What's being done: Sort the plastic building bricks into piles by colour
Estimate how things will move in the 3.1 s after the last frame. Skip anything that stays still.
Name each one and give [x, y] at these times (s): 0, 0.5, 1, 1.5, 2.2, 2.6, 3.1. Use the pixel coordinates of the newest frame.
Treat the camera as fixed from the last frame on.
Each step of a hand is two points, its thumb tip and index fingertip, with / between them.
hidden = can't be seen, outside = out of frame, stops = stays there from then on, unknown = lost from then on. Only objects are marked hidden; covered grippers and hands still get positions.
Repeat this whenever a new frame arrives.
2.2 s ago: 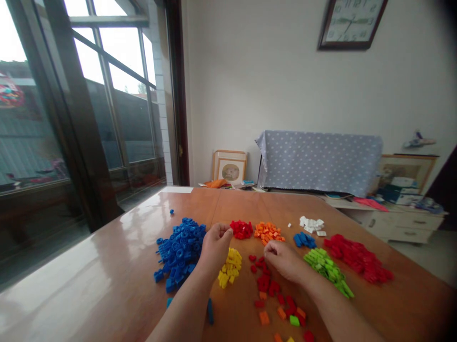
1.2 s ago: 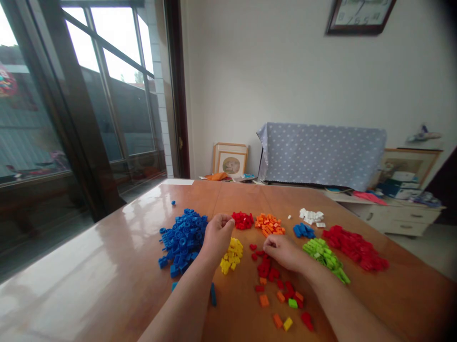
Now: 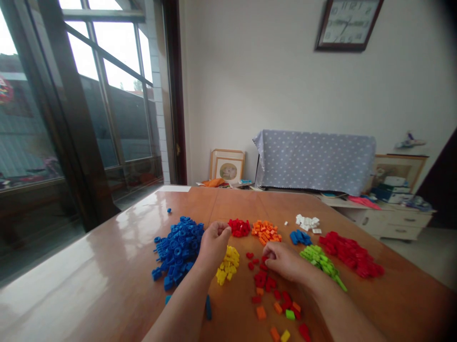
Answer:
small red brick: [264, 258] [265, 257] [251, 244] [251, 244] [250, 243] [251, 240] [250, 239]
left hand: [233, 228]/[230, 230] [236, 229]/[233, 231] [252, 241]/[251, 243] [254, 239]/[251, 251] [253, 239]/[251, 250] [250, 236]/[249, 249] [246, 232]/[251, 244]
right hand: [269, 264]/[266, 260] [268, 262]/[266, 260] [255, 249]/[252, 249] [254, 249]/[251, 249] [255, 247]/[250, 247] [254, 245]/[247, 241] [253, 247]/[247, 238]

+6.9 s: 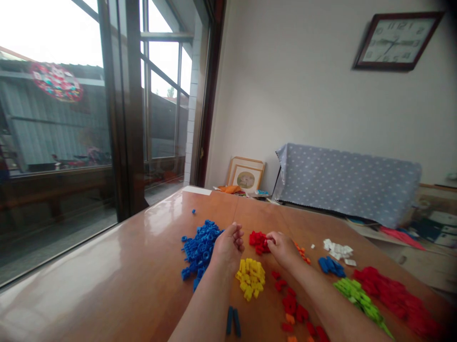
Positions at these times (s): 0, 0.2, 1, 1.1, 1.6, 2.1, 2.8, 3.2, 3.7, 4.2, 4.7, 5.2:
small red brick: [268, 240] [270, 245] [260, 247] [260, 246] hidden hidden hidden hidden hidden hidden hidden hidden
small red brick: [276, 275] [276, 275] [276, 275] [276, 275] [276, 275] [276, 275] [276, 275] [276, 277] [276, 275] [281, 250] stops
right hand: [270, 241]/[266, 240] [274, 248]/[271, 249] [262, 247]/[266, 250] [262, 246]/[268, 251] [278, 270]/[275, 267] [283, 284]/[276, 276] [282, 276]/[279, 276] [283, 278]/[281, 277] [280, 278]/[279, 276] [283, 255]/[281, 254] [283, 254]/[279, 251] [285, 254]/[282, 257]

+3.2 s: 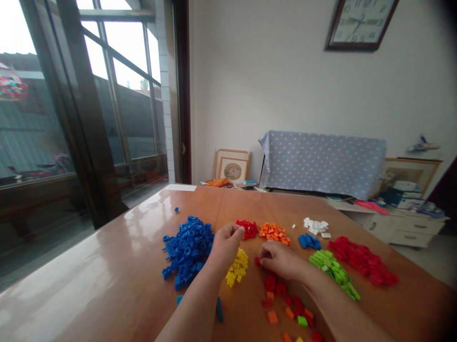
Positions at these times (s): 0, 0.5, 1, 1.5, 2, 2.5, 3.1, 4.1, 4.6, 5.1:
small red brick: [258, 261] [258, 260] [258, 237] [255, 235] [255, 236] [254, 235] [256, 233] [259, 236] [256, 236] [244, 228]
left hand: [245, 228]/[244, 235] [248, 231]/[246, 238] [257, 236]/[256, 243] [254, 231]/[254, 242] [256, 232]/[254, 243] [255, 231]/[254, 240] [252, 229]/[253, 234] [253, 236]/[254, 240] [221, 220]/[221, 222] [220, 219]/[219, 222]
right hand: [264, 262]/[262, 261] [261, 262]/[260, 260] [260, 241]/[258, 240] [259, 240]/[256, 238] [260, 239]/[257, 243] [259, 239]/[255, 236] [264, 234]/[260, 235] [261, 236]/[262, 240] [258, 236]/[258, 239] [246, 228]/[246, 231]

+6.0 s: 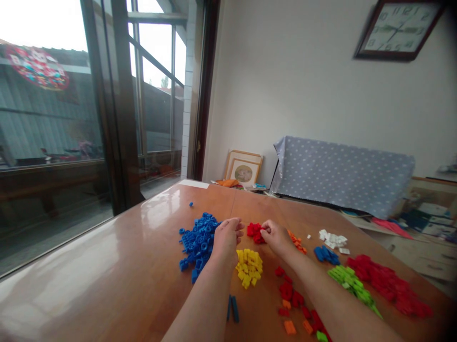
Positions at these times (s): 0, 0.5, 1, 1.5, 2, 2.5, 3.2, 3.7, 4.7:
small red brick: [280, 272] [280, 272] [280, 272] [280, 272] [279, 259] [276, 247] [272, 242] [272, 240] [279, 241]
left hand: [241, 218]/[240, 221] [240, 219]/[239, 220] [241, 219]/[240, 221] [247, 222]/[244, 223] [258, 228]/[256, 233] [280, 245]/[277, 247] [276, 242]/[271, 242] [273, 239]/[271, 234] [284, 239]/[280, 246]
right hand: [263, 231]/[261, 230] [258, 229]/[255, 229] [272, 240]/[266, 238] [285, 276]/[278, 269] [283, 263]/[279, 262] [276, 247]/[275, 248] [276, 246]/[270, 240] [278, 246]/[271, 242] [283, 242]/[279, 245]

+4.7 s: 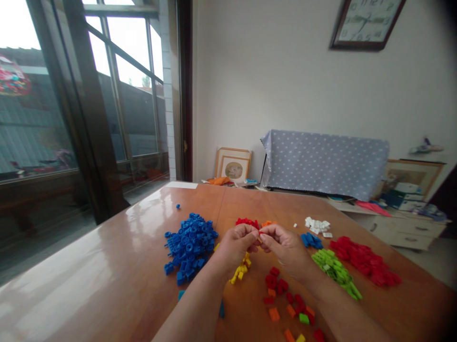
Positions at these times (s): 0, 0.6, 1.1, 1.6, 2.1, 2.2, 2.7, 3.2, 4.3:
small red brick: [259, 235] [258, 232] [258, 232] [257, 232] [256, 231] [254, 232] [256, 236] [260, 231] [250, 223]
left hand: [262, 233]/[260, 239] [261, 232]/[259, 236] [261, 229]/[259, 235] [258, 230]/[257, 237] [254, 233]/[258, 231] [254, 236]/[257, 233] [258, 240]/[258, 232] [223, 216]/[221, 216] [218, 216]/[217, 218]
right hand: [262, 235]/[260, 239] [261, 234]/[260, 237] [262, 234]/[260, 235] [261, 233]/[258, 231] [263, 233]/[259, 230] [261, 236]/[256, 234] [259, 242]/[258, 245] [262, 233]/[262, 236] [250, 223]/[250, 224]

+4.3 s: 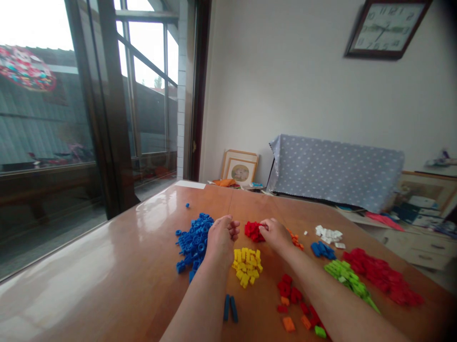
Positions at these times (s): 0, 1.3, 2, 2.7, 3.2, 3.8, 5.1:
bunch of mixed red, orange, green and yellow bricks: [296, 305] [296, 305] [294, 306] [295, 293] stops
small red brick: hidden hidden hidden hidden hidden [286, 269] [281, 253]
left hand: [233, 217]/[231, 218] [247, 222]/[244, 224] [254, 224]/[249, 226] [256, 226]/[252, 229] [258, 226]/[254, 229] [266, 232]/[262, 232] [278, 255]/[282, 253]
right hand: [262, 226]/[260, 227] [291, 259]/[291, 263] [286, 327]/[277, 278] [297, 254]/[287, 250] [294, 277]/[283, 273] [290, 277]/[285, 274] [290, 264]/[285, 257]

